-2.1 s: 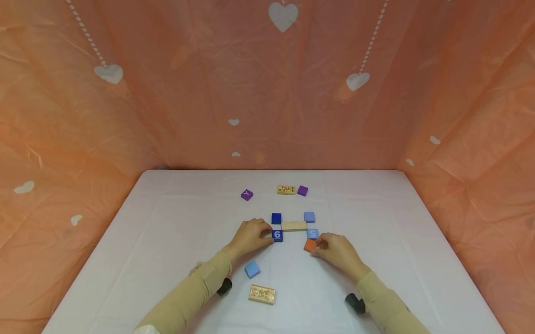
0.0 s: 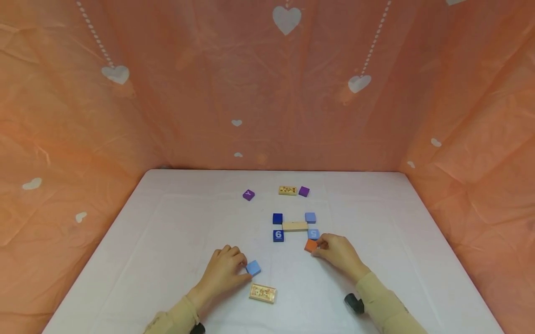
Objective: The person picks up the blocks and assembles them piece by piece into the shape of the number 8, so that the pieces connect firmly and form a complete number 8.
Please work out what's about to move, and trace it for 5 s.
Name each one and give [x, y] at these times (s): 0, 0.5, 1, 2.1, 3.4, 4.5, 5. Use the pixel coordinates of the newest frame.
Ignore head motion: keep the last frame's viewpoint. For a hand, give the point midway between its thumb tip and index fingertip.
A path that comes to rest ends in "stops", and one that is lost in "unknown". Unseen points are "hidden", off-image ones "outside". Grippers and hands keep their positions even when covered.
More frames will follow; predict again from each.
plain light blue square tile: [253, 268] [254, 268] [264, 263] [283, 248] stops
left hand: [245, 272] [246, 270] [255, 266] [275, 252] stops
right hand: [312, 250] [311, 250] [312, 250] [312, 249] [311, 249] [304, 250] [283, 273]

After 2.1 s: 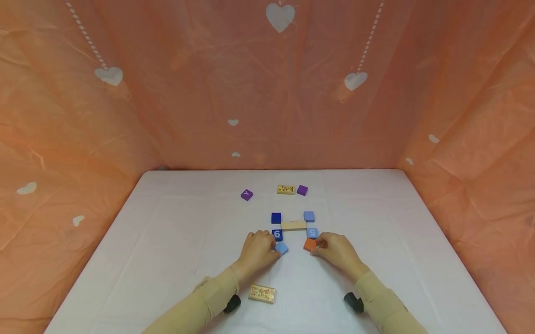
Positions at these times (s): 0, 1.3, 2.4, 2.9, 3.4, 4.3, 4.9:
wooden domino block with printed picture: [262, 294] [262, 294] [262, 294] [262, 294] [262, 294] [275, 285] [292, 268]
right hand: [311, 249] [311, 249] [303, 250] [283, 273] [271, 295] [280, 288] [297, 269]

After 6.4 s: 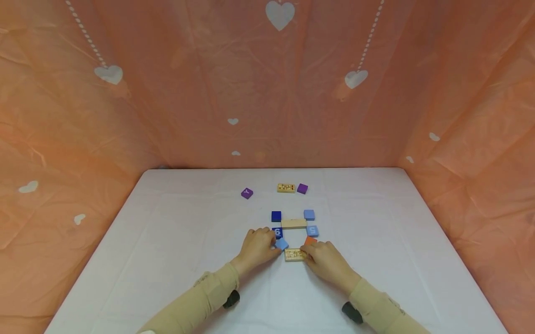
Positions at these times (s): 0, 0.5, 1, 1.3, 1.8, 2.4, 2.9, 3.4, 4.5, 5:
plain purple square tile: [303, 188] [303, 188] [303, 188] [303, 188] [303, 188] [303, 188] [303, 188] [302, 189] [304, 195] [304, 200]
right hand: [300, 255] [300, 255] [301, 252] [303, 242] [306, 218] [304, 196] [305, 189] [301, 187] [304, 196] [305, 202]

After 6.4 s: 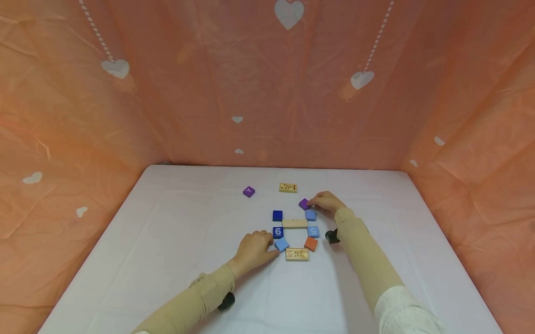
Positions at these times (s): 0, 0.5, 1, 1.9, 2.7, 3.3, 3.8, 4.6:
purple square tile with white 7: [248, 191] [248, 191] [248, 191] [248, 191] [250, 191] [254, 193] [268, 197] [280, 204]
left hand: [272, 250] [272, 249] [266, 240] [242, 193] [244, 193] [248, 194] [261, 198] [272, 204]

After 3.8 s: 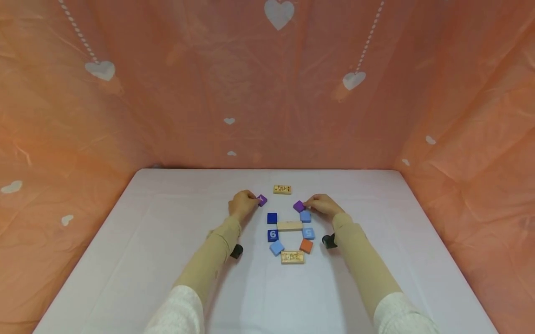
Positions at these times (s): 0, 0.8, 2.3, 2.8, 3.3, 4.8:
purple square tile with white 7: [262, 199] [274, 206] stops
left hand: [255, 200] [266, 206] stops
right hand: [302, 206] [302, 206] [302, 206] [302, 206] [302, 205] [289, 193]

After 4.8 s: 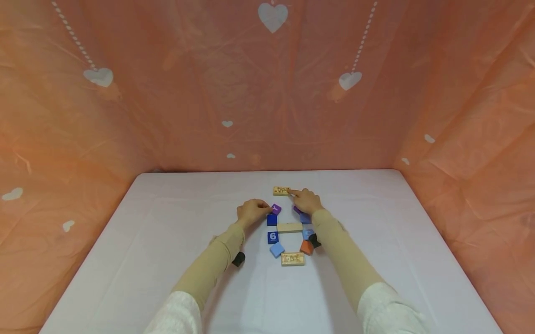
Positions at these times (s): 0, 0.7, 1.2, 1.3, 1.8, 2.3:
wooden domino block with printed picture: [282, 191] [283, 196] [286, 199] stops
right hand: [288, 194] [290, 198] [294, 202] stops

